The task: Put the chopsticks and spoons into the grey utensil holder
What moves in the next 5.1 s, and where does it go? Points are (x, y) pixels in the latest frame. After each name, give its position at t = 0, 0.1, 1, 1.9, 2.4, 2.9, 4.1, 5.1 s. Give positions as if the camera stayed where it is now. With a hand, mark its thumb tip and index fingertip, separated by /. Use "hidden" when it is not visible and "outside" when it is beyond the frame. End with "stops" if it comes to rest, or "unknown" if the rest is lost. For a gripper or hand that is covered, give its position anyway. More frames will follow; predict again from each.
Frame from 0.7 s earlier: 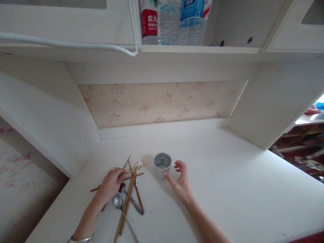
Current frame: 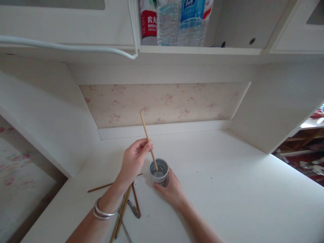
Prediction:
wooden chopstick: (149, 142) (154, 145) (159, 156) stops
wooden chopstick: (110, 184) (110, 184) (110, 184) (110, 184) (110, 184) (96, 169) (161, 157) (162, 157)
left hand: (150, 144)/(150, 141) (156, 147)/(156, 144) (160, 163)/(156, 155) unknown
right hand: (156, 185)/(161, 166) (156, 185)/(161, 165) (157, 184)/(160, 165) (130, 185)/(127, 180) (123, 183)/(124, 182) (115, 152)/(113, 154) (161, 151)/(158, 153) (160, 183)/(159, 165)

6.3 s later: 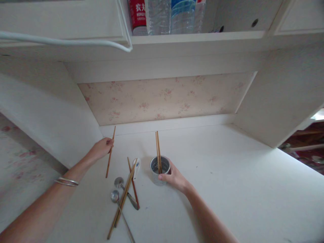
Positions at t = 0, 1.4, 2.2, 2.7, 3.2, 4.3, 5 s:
wooden chopstick: (111, 152) (157, 153) hidden hidden hidden hidden hidden
wooden chopstick: (126, 194) (126, 194) (126, 194) (126, 194) (121, 201) (134, 141) (164, 152)
left hand: (115, 141)/(114, 145) (157, 151)/(155, 150) (166, 175)/(159, 158) unknown
right hand: (158, 178)/(158, 160) (158, 180)/(158, 158) (163, 180)/(162, 157) (129, 179)/(129, 180) (123, 191)/(125, 190) (133, 140)/(137, 124) (164, 145)/(164, 148)

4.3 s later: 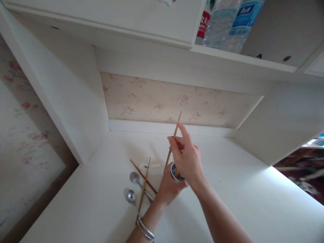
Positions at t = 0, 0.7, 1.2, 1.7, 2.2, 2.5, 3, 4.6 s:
grey utensil holder: hidden (182, 172) (182, 171) (185, 174) (186, 176) stops
wooden chopstick: (173, 142) (187, 156) (183, 157) hidden hidden hidden hidden hidden
wooden chopstick: (144, 190) (144, 190) (144, 190) (144, 190) (144, 190) (146, 189) (150, 166) (184, 159)
right hand: (172, 140)/(176, 125) (188, 149)/(185, 151) (183, 154)/(180, 156) (191, 182)/(181, 162) (189, 180)/(183, 163) (189, 180)/(182, 164) (189, 179)/(183, 165) (189, 181)/(182, 160)

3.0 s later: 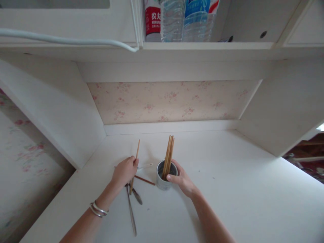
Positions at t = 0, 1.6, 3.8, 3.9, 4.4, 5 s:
wooden chopstick: (135, 167) (163, 157) hidden hidden hidden hidden
wooden chopstick: (138, 178) (138, 178) (146, 132) (163, 130) (182, 150) (170, 157)
left hand: (137, 160)/(136, 165) (164, 161)/(164, 159) (166, 182)/(164, 167) (168, 184)/(165, 166) (170, 186)/(164, 163) (171, 186)/(165, 163)
right hand: (167, 177)/(165, 163) (166, 179)/(164, 158) (134, 146)/(134, 147) (149, 143)/(149, 144) (175, 155)/(177, 152) (169, 162)/(168, 162)

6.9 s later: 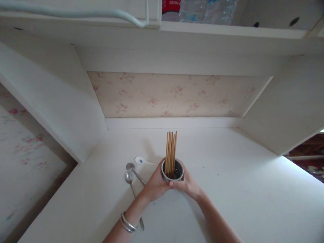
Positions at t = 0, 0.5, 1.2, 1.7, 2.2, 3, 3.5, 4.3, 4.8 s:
long metal spoon: (135, 197) (136, 203) (141, 195) (164, 153) (162, 159) stops
short metal spoon: (138, 175) (138, 175) (138, 175) (138, 175) (138, 175) (138, 175) (129, 171) (180, 157) (180, 162)
left hand: (181, 186)/(174, 160) (142, 180)/(140, 187) (145, 179)/(138, 192) (166, 145)/(163, 152) (170, 170)/(165, 160) unknown
right hand: (170, 184)/(170, 160) (170, 183)/(172, 160) (170, 184)/(172, 160) (169, 185)/(171, 159) (169, 184)/(170, 160) (128, 179)/(133, 180) (129, 174)/(130, 173) (178, 156)/(177, 158) (169, 184)/(170, 166)

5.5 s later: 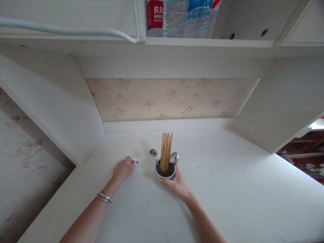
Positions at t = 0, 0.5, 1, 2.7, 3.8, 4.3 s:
grey utensil holder: (165, 173) (165, 173) (167, 175) (204, 151) (201, 151) (201, 151)
long metal spoon: (156, 159) (156, 159) hidden (206, 137) (202, 137) (202, 137)
short metal spoon: (172, 161) (172, 161) (172, 161) (218, 145) (214, 146) (214, 146)
white ceramic spoon: (139, 163) (133, 140) (163, 164) (211, 147) (207, 146) (207, 146)
left hand: (134, 160)/(132, 164) (122, 135)/(119, 139) (163, 155)/(159, 159) (140, 168)/(137, 175) (144, 174)/(142, 180) (144, 179)/(143, 183)
right hand: (160, 180)/(163, 164) (160, 180)/(164, 163) (160, 180)/(164, 163) (198, 153)/(205, 148) (143, 168)/(143, 169) (145, 173)/(143, 180)

